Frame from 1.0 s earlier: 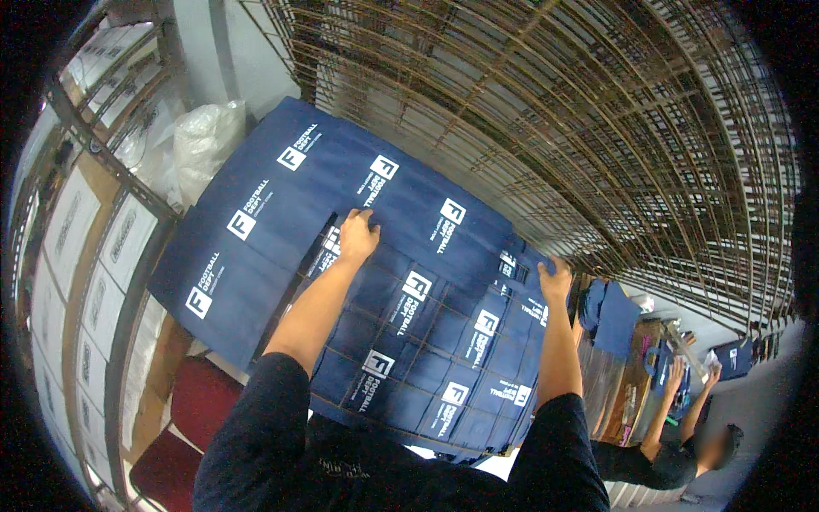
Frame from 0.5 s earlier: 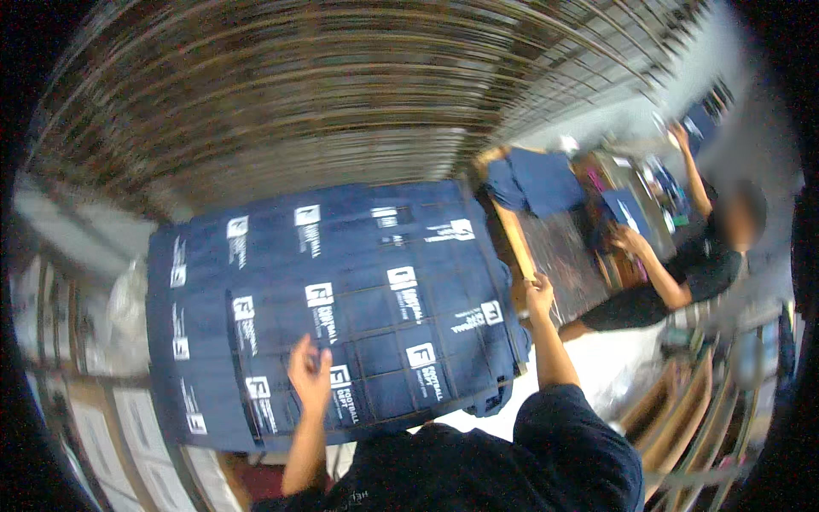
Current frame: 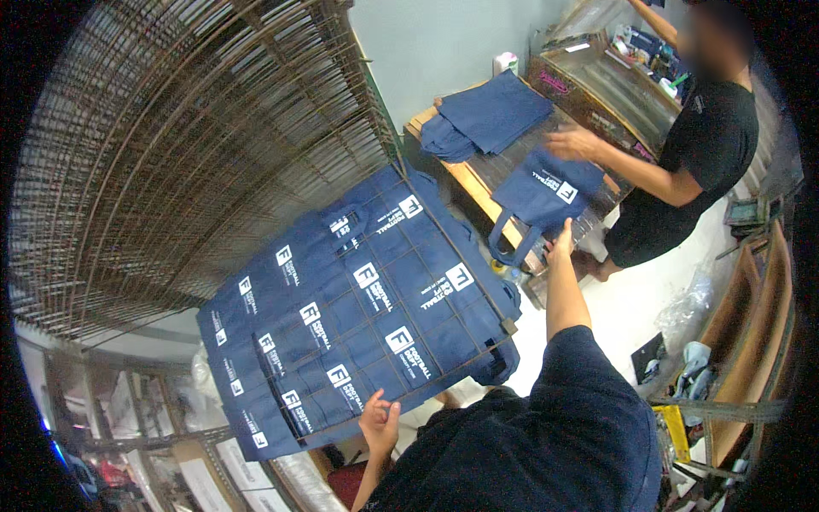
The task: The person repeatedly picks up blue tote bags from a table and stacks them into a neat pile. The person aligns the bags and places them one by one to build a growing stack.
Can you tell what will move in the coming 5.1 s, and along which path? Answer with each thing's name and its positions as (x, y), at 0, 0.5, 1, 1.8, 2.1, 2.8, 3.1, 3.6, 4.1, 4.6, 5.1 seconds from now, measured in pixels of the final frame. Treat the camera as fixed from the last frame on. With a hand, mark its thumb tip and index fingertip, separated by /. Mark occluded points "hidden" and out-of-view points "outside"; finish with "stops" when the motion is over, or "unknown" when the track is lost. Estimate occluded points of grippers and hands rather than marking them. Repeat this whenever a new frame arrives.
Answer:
navy blue tote bag with white logo: (548, 189) (554, 185) (578, 279) (556, 241) (536, 238) (383, 289) (336, 237) (343, 237) (340, 238) stops
left hand: (398, 406)/(383, 392) (431, 402)/(417, 387) (432, 287)/(474, 276) (581, 184)/(585, 180) (515, 237)/(509, 198) (350, 338)/(331, 311) (322, 289)/(308, 276) (327, 279)/(315, 274) (326, 282)/(313, 277) (326, 284)/(314, 279) (322, 287)/(308, 283)
right hand: (572, 220)/(560, 232) (559, 184)/(569, 173) (662, 222)/(590, 171) (634, 283)/(618, 292) (625, 309)/(568, 322) (495, 232)/(490, 213) (422, 217)/(417, 187) (419, 210)/(423, 195) (415, 217)/(417, 204) (415, 219)/(422, 195) (419, 216)/(432, 194)

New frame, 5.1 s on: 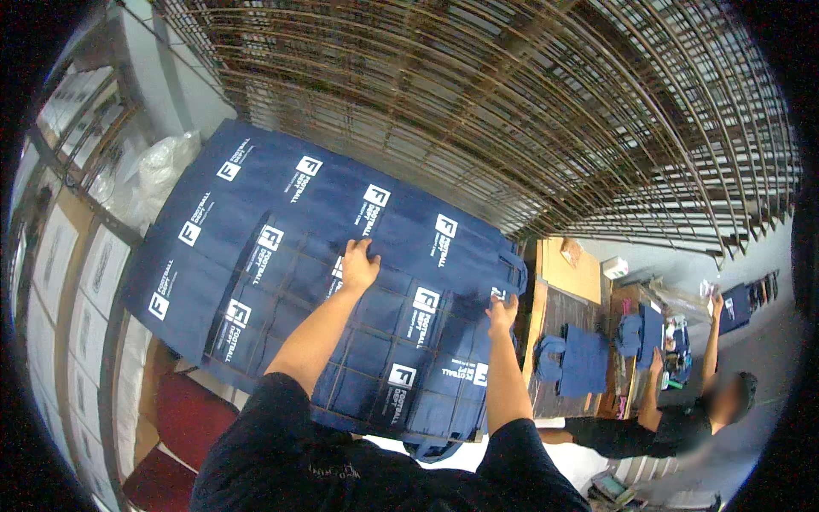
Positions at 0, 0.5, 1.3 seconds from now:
left hand: (376, 257)/(369, 239) (380, 397)/(379, 380) (368, 456)/(368, 443)
right hand: (493, 298)/(512, 294) (528, 395)/(536, 393) (474, 426)/(483, 423)

